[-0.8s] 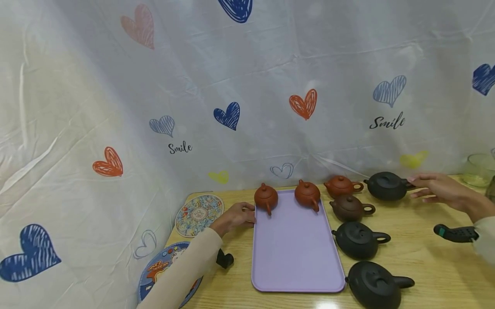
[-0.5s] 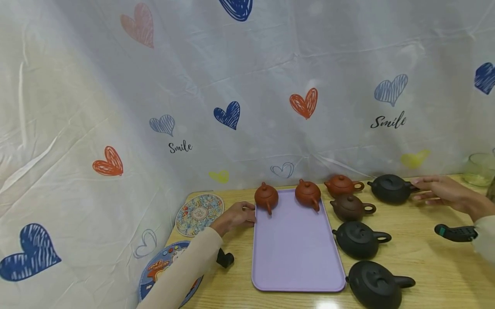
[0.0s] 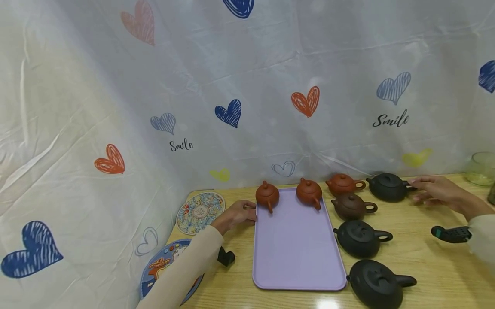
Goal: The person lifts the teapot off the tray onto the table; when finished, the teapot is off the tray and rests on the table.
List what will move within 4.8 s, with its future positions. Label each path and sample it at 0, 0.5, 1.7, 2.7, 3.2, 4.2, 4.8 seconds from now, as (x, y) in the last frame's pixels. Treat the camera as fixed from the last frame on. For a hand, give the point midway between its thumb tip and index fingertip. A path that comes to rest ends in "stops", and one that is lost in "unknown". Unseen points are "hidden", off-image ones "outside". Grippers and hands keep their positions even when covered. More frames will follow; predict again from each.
round red clay teapot: (268, 196) (268, 196) (268, 196) (267, 195) (268, 194) (297, 183) (339, 178)
right hand: (407, 182) (407, 175) (277, 195) (266, 205) (270, 201) (306, 190) (356, 184)

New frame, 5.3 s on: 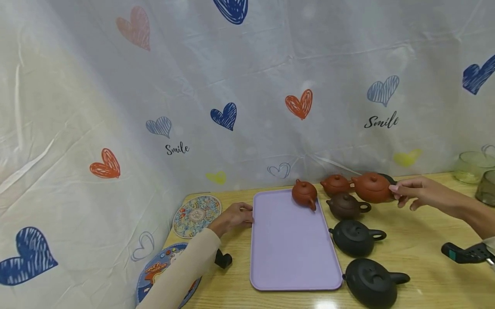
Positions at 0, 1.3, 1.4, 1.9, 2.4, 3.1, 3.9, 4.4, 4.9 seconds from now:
round red clay teapot: (373, 187) (393, 209) stops
small red clay teapot: (304, 194) (304, 194) (304, 194) (304, 194) (304, 194) (303, 194) (298, 195) (295, 196) (293, 193)
right hand: (393, 194) (410, 212) (410, 211) (385, 189) (321, 192) (308, 200) (308, 205) (305, 199) (303, 195)

